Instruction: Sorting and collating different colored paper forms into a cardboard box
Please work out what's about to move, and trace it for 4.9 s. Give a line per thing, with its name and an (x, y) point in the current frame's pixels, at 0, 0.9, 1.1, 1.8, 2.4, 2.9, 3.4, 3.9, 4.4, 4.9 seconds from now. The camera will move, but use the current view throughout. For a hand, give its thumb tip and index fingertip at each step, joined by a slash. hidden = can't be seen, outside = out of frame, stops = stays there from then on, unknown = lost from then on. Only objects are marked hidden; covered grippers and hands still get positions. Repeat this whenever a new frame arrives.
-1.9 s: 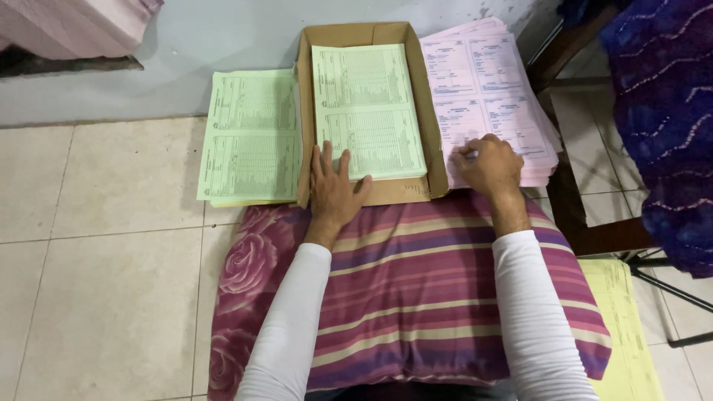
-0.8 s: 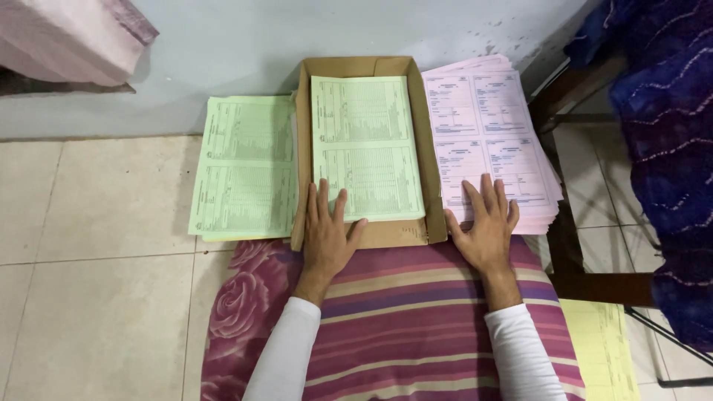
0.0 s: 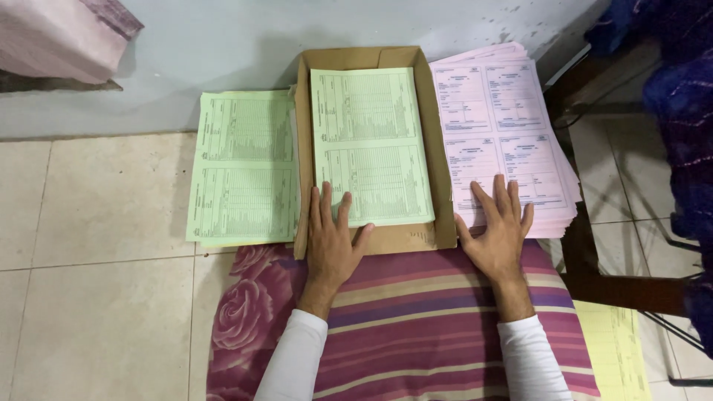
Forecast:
pink printed form sheet: (496, 136) (432, 136) (396, 142) (363, 145) (369, 140) (368, 139) (371, 140) (372, 140) (366, 129) (366, 129)
left hand: (373, 224)/(347, 192) (373, 219)/(346, 188) (352, 218)/(323, 186) (353, 229)/(328, 189) (361, 227)/(342, 191) (362, 224)/(345, 194) (374, 206)/(357, 182) (387, 119)/(366, 87) (400, 118)/(371, 79) (405, 114)/(374, 74)
right hand: (454, 217)/(471, 185) (469, 219)/(448, 195) (398, 222)/(382, 197) (380, 232)/(386, 198) (393, 227)/(396, 196) (396, 225)/(400, 192) (386, 225)/(400, 199) (382, 224)/(402, 192) (404, 249)/(410, 223) (522, 205)/(532, 182)

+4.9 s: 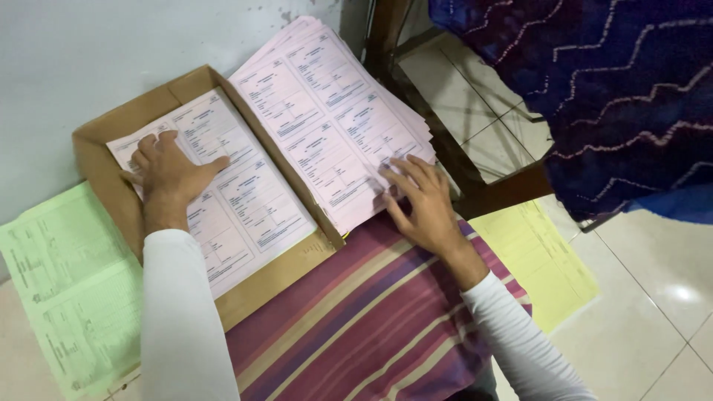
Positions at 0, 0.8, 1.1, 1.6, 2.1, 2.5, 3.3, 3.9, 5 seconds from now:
green printed form sheet: (80, 287) (80, 287) (80, 287) (80, 287) (80, 287) (80, 287) (76, 301) (51, 341) (188, 224)
left hand: (229, 162)/(173, 136) (384, 225)/(372, 202) (200, 258)/(174, 243) (165, 320)/(140, 308) (178, 313)/(132, 306) (199, 321)/(134, 303) (117, 355)/(109, 340) (59, 395)/outside (255, 274)/(251, 260)
right hand: (384, 198)/(381, 170) (384, 200)/(380, 188) (385, 197)/(383, 185) (385, 197)/(384, 186) (382, 197)/(383, 188) (380, 197)/(380, 185) (369, 213)/(368, 201) (364, 214)/(364, 202) (358, 217)/(357, 207)

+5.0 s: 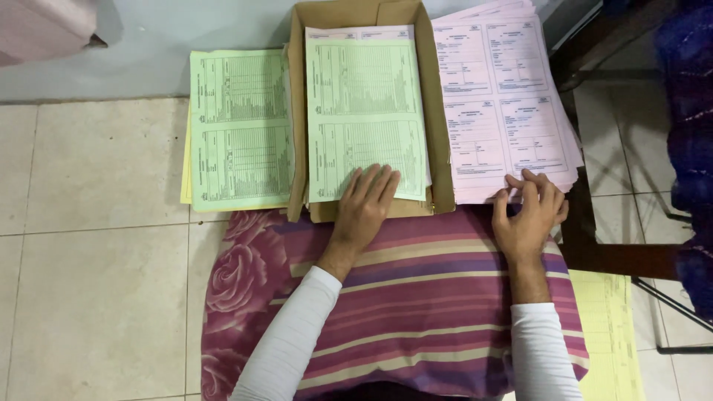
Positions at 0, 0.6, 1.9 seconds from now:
green printed form sheet: (365, 118) (374, 117) (375, 104)
left hand: (391, 189)/(398, 175) (363, 204)/(343, 154) (371, 189)/(347, 132)
right hand: (503, 193)/(508, 183) (492, 192)/(494, 175) (483, 193)/(487, 172)

